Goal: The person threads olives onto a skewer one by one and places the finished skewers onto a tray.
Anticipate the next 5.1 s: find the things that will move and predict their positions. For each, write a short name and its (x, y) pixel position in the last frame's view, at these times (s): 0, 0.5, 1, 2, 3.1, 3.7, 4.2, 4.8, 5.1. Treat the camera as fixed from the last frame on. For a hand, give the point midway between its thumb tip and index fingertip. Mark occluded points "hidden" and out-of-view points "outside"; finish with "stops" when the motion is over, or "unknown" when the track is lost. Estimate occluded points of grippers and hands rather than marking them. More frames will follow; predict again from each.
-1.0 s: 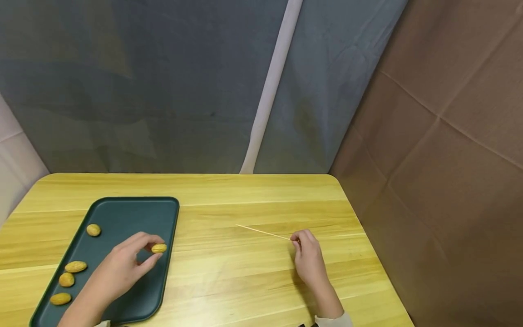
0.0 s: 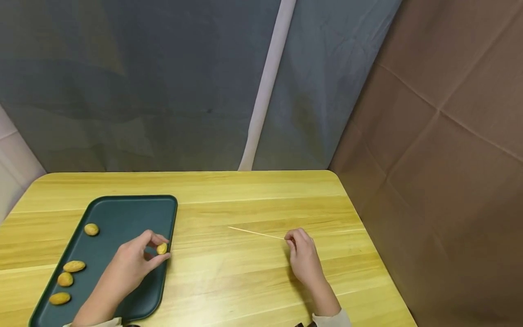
thin bamboo skewer: (260, 233) (260, 235) (255, 237) (226, 244) (222, 245) (216, 246) (216, 246) stops
yellow olive: (162, 248) (158, 251) (161, 250) (173, 246) (179, 248) (176, 247) (174, 249) (178, 247) (181, 250)
left hand: (158, 251) (156, 256) (160, 256) (173, 252) (177, 253) (174, 253) (173, 252) (170, 248) (171, 253)
right hand: (275, 239) (274, 240) (270, 241) (251, 243) (245, 245) (239, 246) stops

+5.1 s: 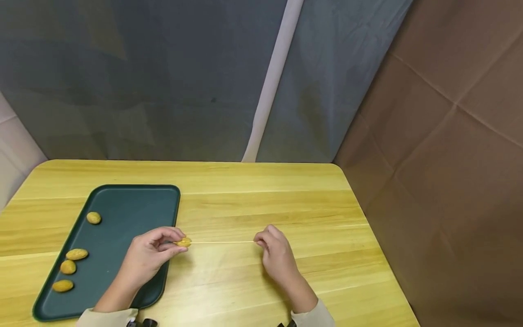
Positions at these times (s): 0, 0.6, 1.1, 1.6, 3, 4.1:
thin bamboo skewer: (220, 243) (220, 243) (219, 245) (217, 245) (214, 247) (209, 247)

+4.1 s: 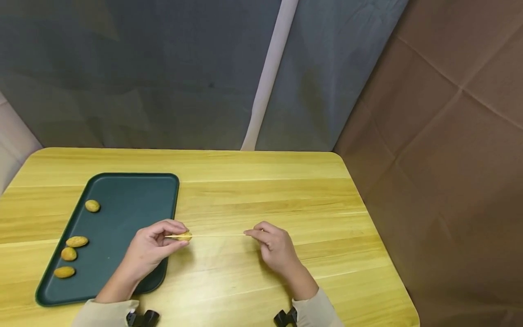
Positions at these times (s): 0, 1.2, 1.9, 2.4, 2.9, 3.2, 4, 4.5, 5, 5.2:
yellow olive: (185, 236) (191, 232) (190, 231) (191, 230) (192, 230) (192, 231) (196, 232) stops
left hand: (177, 237) (186, 235) (184, 234) (186, 234) (186, 233) (187, 234) (191, 235) stops

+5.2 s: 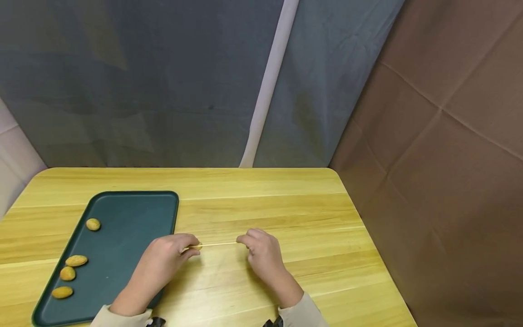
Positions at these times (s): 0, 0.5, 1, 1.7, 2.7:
yellow olive: (196, 246) (199, 247) (205, 248) (211, 248) (220, 244)
left hand: (191, 250) (195, 251) (200, 251) (204, 252) (178, 237)

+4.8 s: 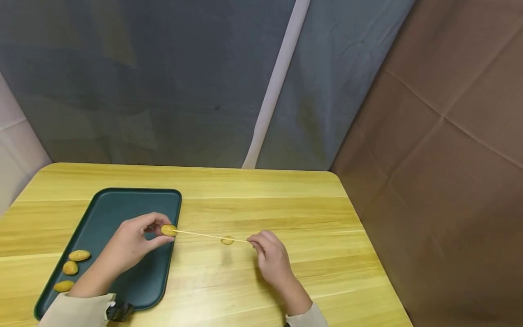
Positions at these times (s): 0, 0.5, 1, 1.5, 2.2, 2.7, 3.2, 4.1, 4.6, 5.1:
yellow olive: (169, 231) (171, 230) (177, 236) (181, 239) (181, 238) (184, 239) (185, 241) (185, 245) (184, 248) (185, 243)
left hand: (163, 233) (165, 233) (171, 240) (174, 244) (174, 239) (176, 239) (177, 241) (180, 247) (179, 249) (177, 243)

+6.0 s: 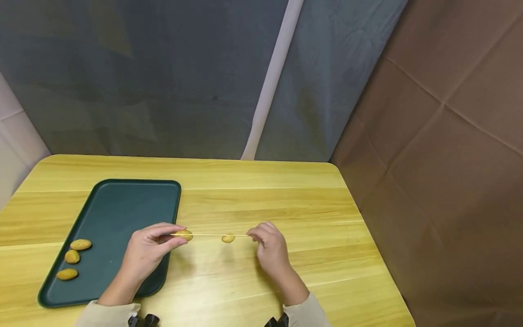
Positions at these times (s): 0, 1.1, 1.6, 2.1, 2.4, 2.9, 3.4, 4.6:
thin bamboo skewer: (212, 234) (205, 235) (206, 235) (205, 235) (204, 237) (205, 238) (204, 237) (205, 242)
yellow olive: (228, 238) (221, 238) (222, 237) (221, 238) (220, 239) (218, 238) (218, 238) (218, 243)
yellow olive: (185, 235) (192, 236) stops
left hand: (176, 234) (185, 235) (187, 233) (189, 234) (189, 233) (187, 230) (186, 232) (174, 228)

